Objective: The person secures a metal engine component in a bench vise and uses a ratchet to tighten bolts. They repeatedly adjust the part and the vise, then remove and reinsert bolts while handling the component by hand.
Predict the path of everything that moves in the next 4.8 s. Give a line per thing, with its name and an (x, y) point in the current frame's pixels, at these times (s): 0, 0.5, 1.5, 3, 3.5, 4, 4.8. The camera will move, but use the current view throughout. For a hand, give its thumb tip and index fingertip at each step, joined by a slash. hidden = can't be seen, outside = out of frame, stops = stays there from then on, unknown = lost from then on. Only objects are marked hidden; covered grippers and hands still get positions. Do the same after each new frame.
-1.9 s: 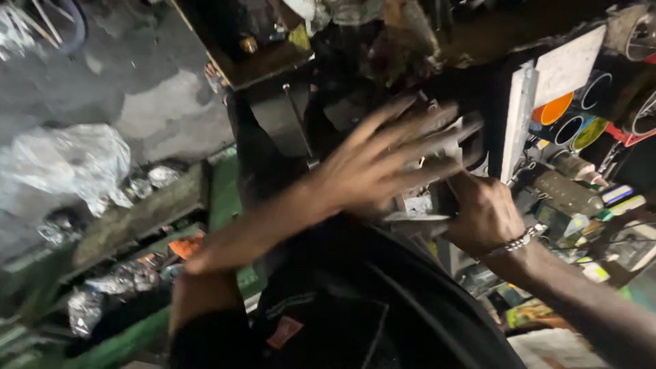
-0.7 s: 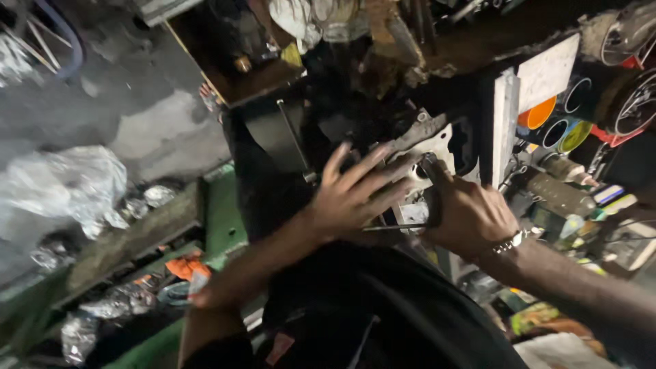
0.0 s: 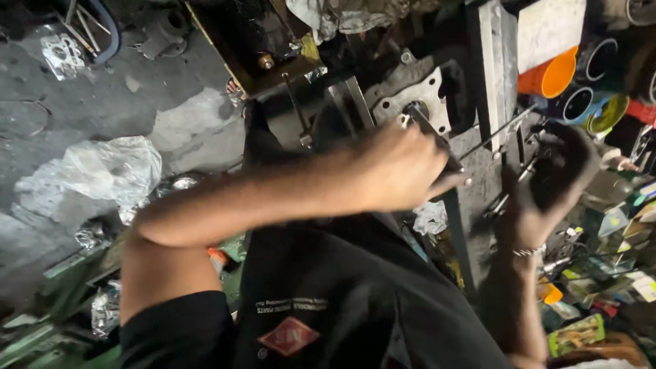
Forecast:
metal T-handle tool: (449, 159) (428, 163) (575, 267) hidden hidden hidden (521, 136)
left hand: (456, 178)/(404, 162) (385, 182)/(381, 134) (424, 74)/(431, 52) (371, 92)/(376, 95) (371, 98)/(372, 97) (379, 96)/(374, 97) (386, 97)/(379, 93)
right hand: (500, 172)/(542, 129) (418, 174)/(430, 119) (570, 279)/(564, 255) unknown

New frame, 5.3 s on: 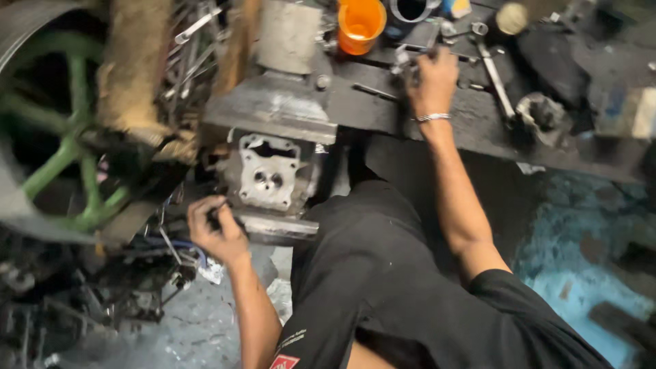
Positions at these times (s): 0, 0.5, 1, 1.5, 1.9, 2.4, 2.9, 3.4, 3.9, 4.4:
small crumpled white rag: (403, 64) (276, 147) (272, 159) (285, 167) (341, 135) (401, 100) (452, 71) stops
small engine valve: (490, 53) (490, 53) (490, 53) (490, 53) (490, 53) (490, 53) (490, 53) (424, 90) (346, 133) (256, 184)
left hand: (222, 204)/(222, 201) (216, 207)/(212, 206) (215, 213)/(209, 213) (213, 215)/(205, 214) (210, 215)/(204, 214) (219, 203)/(215, 201) (221, 203)/(221, 200) (215, 182)/(236, 174) (229, 176)/(247, 169) (226, 177)/(246, 170)
right hand: (410, 69)/(422, 51) (280, 173)/(275, 159) (288, 200)/(267, 190) (275, 191)/(255, 186) (264, 177)/(259, 167) (336, 198)/(311, 182) (491, 68)/(506, 56) (473, 70)/(479, 81) (293, 187)/(302, 163) (263, 184)/(268, 189)

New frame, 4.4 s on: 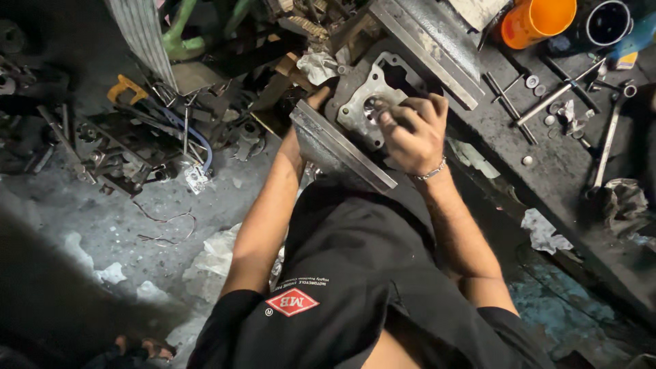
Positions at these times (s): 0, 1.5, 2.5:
right hand: (385, 111)/(390, 118) (387, 139)/(385, 113) (412, 140)/(399, 110)

